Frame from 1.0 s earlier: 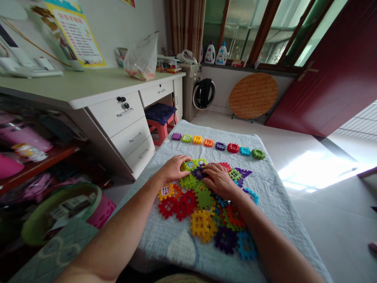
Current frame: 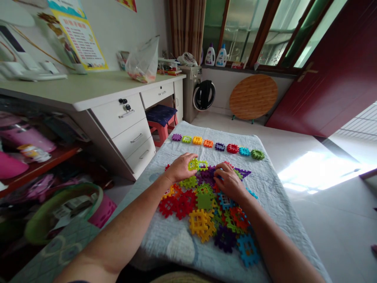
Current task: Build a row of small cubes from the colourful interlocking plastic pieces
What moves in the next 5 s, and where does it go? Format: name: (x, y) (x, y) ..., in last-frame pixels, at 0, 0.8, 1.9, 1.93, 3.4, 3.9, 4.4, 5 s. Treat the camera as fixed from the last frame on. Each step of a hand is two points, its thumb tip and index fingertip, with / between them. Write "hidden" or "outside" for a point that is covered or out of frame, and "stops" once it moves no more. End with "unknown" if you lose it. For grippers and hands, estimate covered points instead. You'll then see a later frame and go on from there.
lime green square piece: (193, 165) (189, 161) (179, 157) (180, 157) (189, 137) stops
left hand: (195, 170)/(198, 157) (191, 167)/(192, 154) (181, 162)/(180, 151) (180, 162)/(180, 151) (185, 141)/(191, 136) (186, 143)/(191, 135) (185, 143)/(192, 135) (177, 163)/(180, 158)

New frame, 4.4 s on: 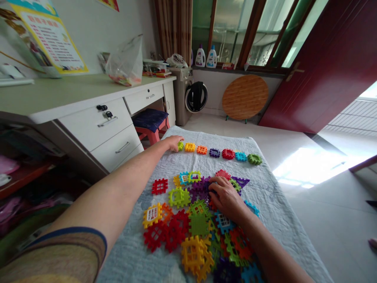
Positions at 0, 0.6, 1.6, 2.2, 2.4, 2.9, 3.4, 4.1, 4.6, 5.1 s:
red window piece: (160, 186) (160, 186) (160, 186) (160, 186) (160, 186) (168, 189) (179, 175) (192, 176) stops
red square piece: (223, 175) (223, 175) (223, 175) (223, 175) (223, 176) (229, 172) (226, 175) (226, 184) (226, 187) (229, 193)
left hand: (176, 151)/(184, 141) (166, 177)/(171, 170) (170, 174)/(174, 172) (172, 173)/(174, 171) (172, 172)/(174, 171) (171, 187)/(170, 180) (178, 175)/(179, 175) (172, 174)/(176, 172) stops

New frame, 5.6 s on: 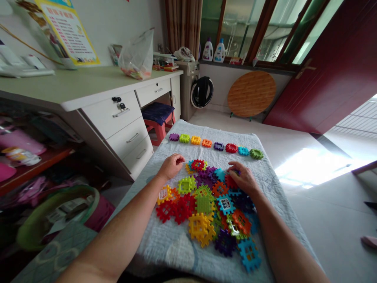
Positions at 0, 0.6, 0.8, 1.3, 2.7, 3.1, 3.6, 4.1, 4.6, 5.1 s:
red window piece: (198, 165) (198, 165) (198, 165) (198, 165) (198, 165) (198, 164) (220, 158) (233, 178) stops
right hand: (231, 172)/(227, 165) (230, 172)/(227, 166) (230, 172)/(227, 167) (230, 172)/(226, 167) (229, 169)/(226, 165) (195, 169)/(197, 156) (217, 165)/(216, 150) (234, 185)/(229, 170) (233, 186)/(229, 175) (231, 182)/(230, 170)

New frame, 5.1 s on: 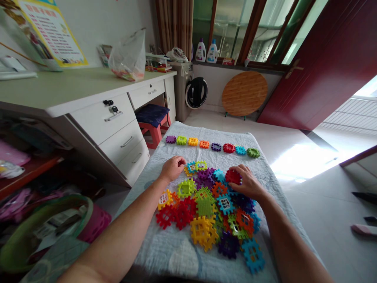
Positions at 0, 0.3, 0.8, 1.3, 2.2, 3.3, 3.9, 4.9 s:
red window piece: (233, 176) (234, 170) (233, 144) stops
red square piece: (233, 178) (234, 172) (233, 145) stops
right hand: (231, 183)/(229, 171) (230, 175)/(231, 163) (232, 149)/(231, 141) (229, 151)/(228, 144) (248, 170)/(244, 165) stops

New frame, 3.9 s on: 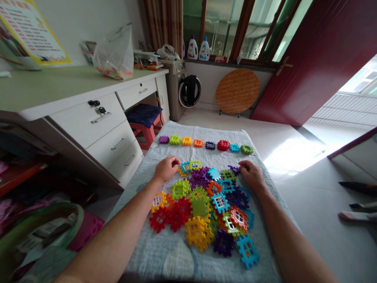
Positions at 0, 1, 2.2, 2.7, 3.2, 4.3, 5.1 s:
left hand: (176, 166)/(179, 165) (177, 164)/(179, 164) (181, 157)/(183, 157) (182, 156)/(184, 155) (181, 156)/(183, 156) (180, 156)/(183, 156) (161, 147)/(159, 142)
right hand: (241, 168)/(238, 165) (241, 167)/(238, 164) (241, 162)/(238, 159) stops

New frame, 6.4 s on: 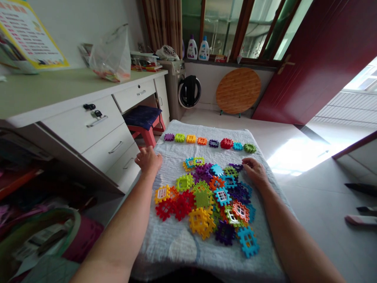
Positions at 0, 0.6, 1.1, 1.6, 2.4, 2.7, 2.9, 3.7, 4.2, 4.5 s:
lime green open frame piece: (199, 161) (199, 161) (201, 161) (202, 159) (217, 168) (227, 161) (233, 154) (231, 171) (194, 174) (181, 181)
left hand: (159, 153)/(154, 149) (169, 156)/(172, 153) stops
right hand: (245, 165)/(242, 162) (233, 158)/(230, 155) (200, 168)/(195, 158) (204, 159)/(199, 159) (215, 172)/(212, 162) (221, 164)/(222, 156) (232, 157)/(231, 152) (234, 176)/(225, 165) (193, 180)/(189, 168) (181, 190)/(179, 177)

